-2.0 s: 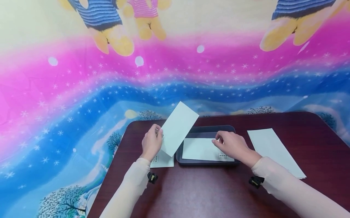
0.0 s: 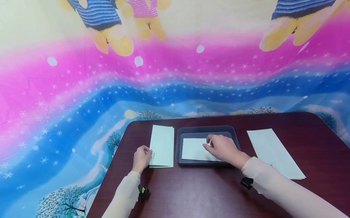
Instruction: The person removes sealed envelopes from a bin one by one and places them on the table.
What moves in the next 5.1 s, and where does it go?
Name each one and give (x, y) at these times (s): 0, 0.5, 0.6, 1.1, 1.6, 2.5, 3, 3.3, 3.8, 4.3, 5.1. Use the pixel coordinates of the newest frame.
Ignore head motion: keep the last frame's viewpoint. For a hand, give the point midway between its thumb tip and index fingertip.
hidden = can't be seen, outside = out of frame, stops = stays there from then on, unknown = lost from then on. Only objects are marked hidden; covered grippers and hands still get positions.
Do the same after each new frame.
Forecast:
left hand: (151, 151) (152, 154) (152, 154) (152, 154) (153, 155) (155, 150) (159, 145) (164, 145) (168, 144) (173, 144) (180, 143)
right hand: (207, 146) (202, 149) (201, 149) (197, 151) (194, 154) (193, 153) (194, 150) (196, 150) (198, 148) (203, 147) (211, 146)

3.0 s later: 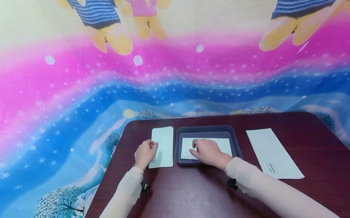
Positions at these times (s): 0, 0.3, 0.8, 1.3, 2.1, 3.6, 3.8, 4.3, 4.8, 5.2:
pale green envelope: (189, 148) (189, 148) (189, 148) (189, 148) (189, 148) (208, 151) stops
left hand: (159, 145) (163, 144) (167, 143) (172, 144) (180, 142) (192, 146) (192, 146) (192, 147) (193, 145) (194, 144)
right hand: (194, 150) (195, 149) (198, 148) (202, 147) (210, 145) (214, 147) stops

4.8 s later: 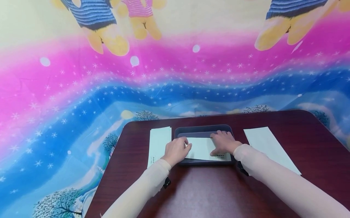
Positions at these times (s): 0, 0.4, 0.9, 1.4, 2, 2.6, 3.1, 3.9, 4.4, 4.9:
pale green envelope: (205, 148) (205, 148) (206, 149) (206, 149) (205, 148) (206, 149) (206, 150) (208, 145) (210, 141) (214, 141)
right hand: (212, 146) (212, 147) (212, 148) (212, 147) (212, 146) (211, 145) (211, 145) (214, 135) (216, 131) (221, 131)

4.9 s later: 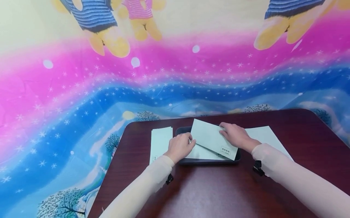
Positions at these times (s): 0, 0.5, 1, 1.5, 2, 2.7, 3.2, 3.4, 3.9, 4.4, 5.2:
pale green envelope: (214, 139) (219, 139) (226, 138) (237, 138) (247, 139) (259, 140) (265, 141) (269, 143) (273, 146) (275, 148) (279, 152)
left hand: (195, 141) (199, 140) (202, 140) (208, 141) (212, 142) (216, 144) (220, 147) (221, 148) (224, 148) (229, 150) (235, 154)
right hand: (221, 130) (227, 130) (236, 130) (246, 131) (256, 131) (271, 133) (279, 136) (282, 138) (288, 143) (291, 146) (297, 151)

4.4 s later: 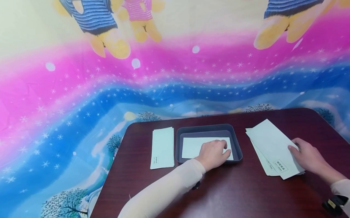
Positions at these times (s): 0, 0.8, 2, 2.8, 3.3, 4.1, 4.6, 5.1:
pale green envelope: (276, 148) (285, 153) (277, 153) (272, 148) stops
left hand: (230, 150) (236, 154) (243, 163) (244, 163) (244, 159) (238, 155) (229, 150) (226, 149)
right hand: (293, 145) (299, 151) (296, 155) (298, 154) (292, 149) (279, 149) (272, 151) (267, 152)

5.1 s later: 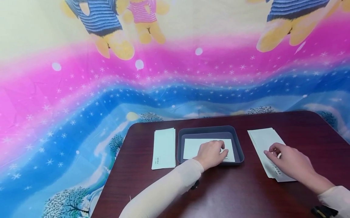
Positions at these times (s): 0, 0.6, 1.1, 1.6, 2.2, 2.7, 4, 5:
pale green envelope: (195, 148) (195, 148) (195, 148) (195, 148) (195, 148) (210, 149) (208, 146) (205, 146)
left hand: (228, 150) (223, 148) (217, 145) (211, 142) (209, 145) (208, 147) (203, 148) (202, 142)
right hand: (269, 154) (263, 155) (256, 155) (249, 155) (239, 155) (234, 154) (227, 153) (225, 153)

